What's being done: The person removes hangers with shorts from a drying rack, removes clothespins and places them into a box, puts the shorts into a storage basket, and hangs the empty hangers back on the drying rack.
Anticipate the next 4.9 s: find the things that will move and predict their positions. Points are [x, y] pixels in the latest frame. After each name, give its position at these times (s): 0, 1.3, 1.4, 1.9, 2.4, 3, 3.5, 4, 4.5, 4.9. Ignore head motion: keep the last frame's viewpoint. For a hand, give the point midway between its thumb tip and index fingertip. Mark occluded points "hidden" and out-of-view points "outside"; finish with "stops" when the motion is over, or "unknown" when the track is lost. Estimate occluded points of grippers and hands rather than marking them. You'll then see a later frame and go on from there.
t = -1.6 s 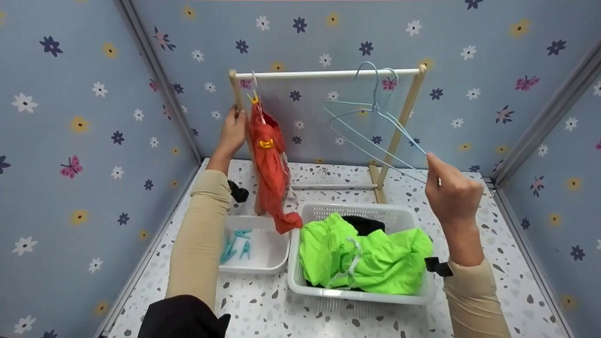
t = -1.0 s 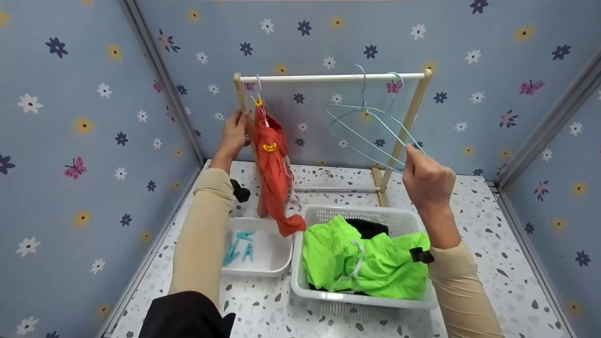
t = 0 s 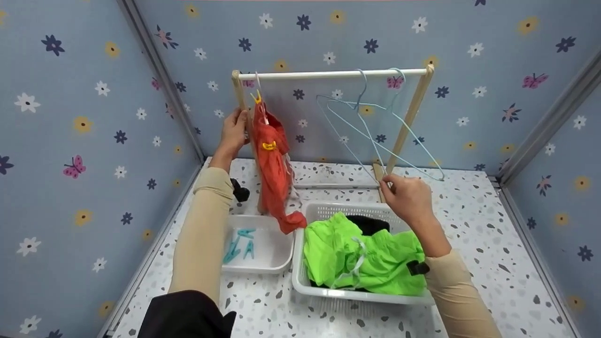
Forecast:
pink wire hanger: [264, 115] [265, 119] [265, 119] [265, 120] [267, 120] [290, 113] [314, 114] [348, 123] [368, 148] [379, 158]
red shorts: [273, 169] [273, 169] [273, 168] [280, 169] [287, 169] [309, 167] [334, 169] [354, 183] [368, 205] [369, 212]
yellow clothespin: [257, 99] [258, 100] [258, 100] [233, 103] [234, 108] [257, 107] [267, 111] [281, 122] [295, 145] [299, 153]
yellow clothespin: [269, 146] [268, 148] [268, 148] [289, 140] [291, 130] [320, 119] [355, 120] [403, 136] [431, 165] [440, 174]
left hand: [242, 105] [242, 108] [242, 108] [241, 107] [241, 106] [241, 107] [241, 107] [242, 107] [242, 108] [226, 113]
right hand: [374, 178] [273, 168] [272, 168] [289, 155] [291, 142] [316, 136] [347, 139] [396, 157] [417, 180] [423, 186]

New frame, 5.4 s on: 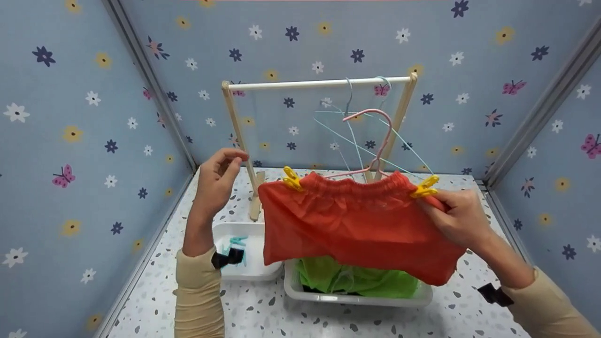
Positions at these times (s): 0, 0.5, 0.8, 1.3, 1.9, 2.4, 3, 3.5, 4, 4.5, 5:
pink wire hanger: [369, 177] [364, 194] [365, 201] [363, 212] [363, 217] stops
red shorts: [359, 225] [361, 236] [360, 242] [359, 253] [360, 257] stops
yellow clothespin: [292, 178] [300, 190] [299, 201] [302, 216] [303, 224] [301, 225] [281, 218] [255, 231] [226, 241] [231, 248] [236, 254]
yellow clothespin: [424, 187] [420, 198] [414, 206] [410, 215] [406, 224] [406, 225] [408, 228] [404, 226] stops
left hand: [237, 154] [284, 189] [292, 192] [296, 208] [297, 215] [292, 215] [268, 211] [244, 221] [230, 233] [224, 237] [223, 237]
right hand: [411, 199] [406, 207] [408, 218] [405, 226] [403, 232] [404, 233] [405, 233] [401, 232] stops

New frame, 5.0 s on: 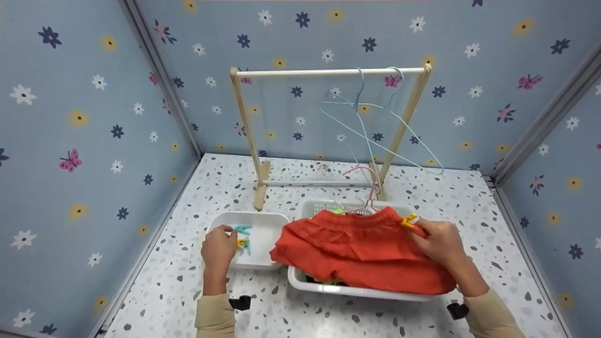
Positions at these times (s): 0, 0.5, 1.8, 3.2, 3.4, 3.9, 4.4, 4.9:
pink wire hanger: [369, 210] [369, 210] [332, 209] [309, 208] [312, 208] [331, 215] [340, 214] [345, 213]
yellow clothespin: [408, 221] [410, 221] [376, 219] [354, 218] [351, 218] [312, 211] [263, 212] [241, 223]
left hand: [227, 225] [233, 217] [330, 215] [345, 213] [340, 213] [304, 208] [261, 208] [239, 218]
right hand: [405, 227] [407, 228] [398, 219] [379, 223] [381, 223] [391, 223] [398, 225] [400, 227]

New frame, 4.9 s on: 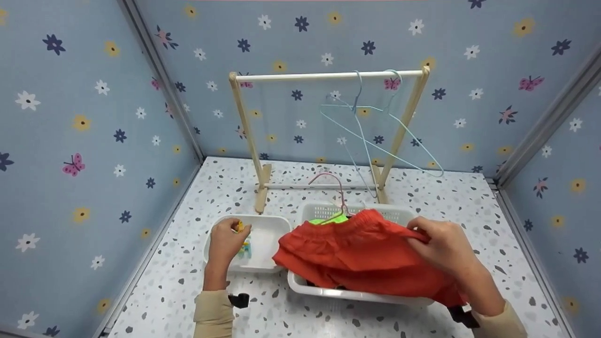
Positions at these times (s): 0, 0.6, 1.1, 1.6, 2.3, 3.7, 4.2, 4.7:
pink wire hanger: [344, 216] [345, 216] [347, 215] [352, 214] [355, 209] [325, 204] [312, 200] [326, 204]
red shorts: [363, 254] [364, 254] [364, 254] [366, 254] [365, 252] [360, 250] stops
yellow clothespin: [240, 226] [234, 242] [229, 255] stops
left hand: [240, 221] [233, 229] [237, 221] [258, 216] [305, 217] [293, 203] [279, 198] [292, 199]
right hand: [400, 230] [400, 231] [401, 229] [405, 228] [409, 226] [429, 233] [427, 239] [411, 218]

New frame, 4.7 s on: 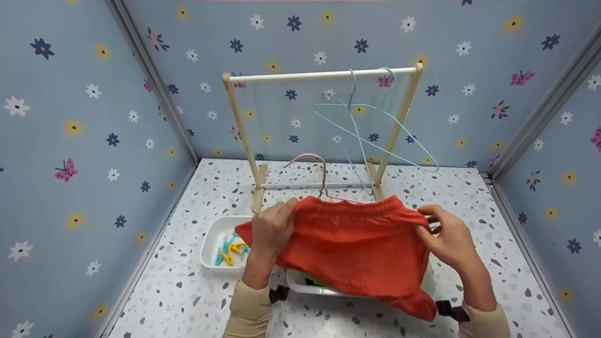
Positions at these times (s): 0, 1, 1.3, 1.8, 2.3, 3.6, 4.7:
pink wire hanger: [323, 203] [320, 201] [314, 197] [309, 190] [318, 195] [377, 208] [423, 210]
red shorts: [354, 248] [351, 250] [348, 246] [348, 243] [339, 247] [342, 257] [345, 265]
left hand: [289, 200] [287, 200] [283, 196] [281, 191] [289, 193] [307, 200] [311, 226]
right hand: [408, 215] [402, 232] [403, 229] [395, 211] [412, 197] [454, 219] [518, 234]

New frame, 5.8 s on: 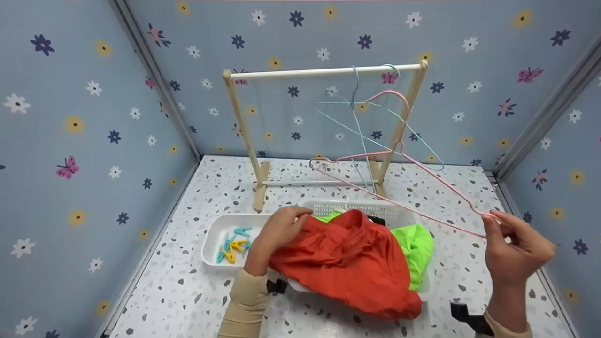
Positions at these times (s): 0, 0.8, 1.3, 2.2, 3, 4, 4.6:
pink wire hanger: [392, 172] [344, 143] [340, 127] [326, 118] [308, 132] stops
left hand: [303, 209] [239, 130] [240, 113] [242, 120] [241, 120] [241, 148] [260, 214]
right hand: [482, 207] [418, 168] [404, 152] [361, 138] [316, 185] [361, 227] [382, 265]

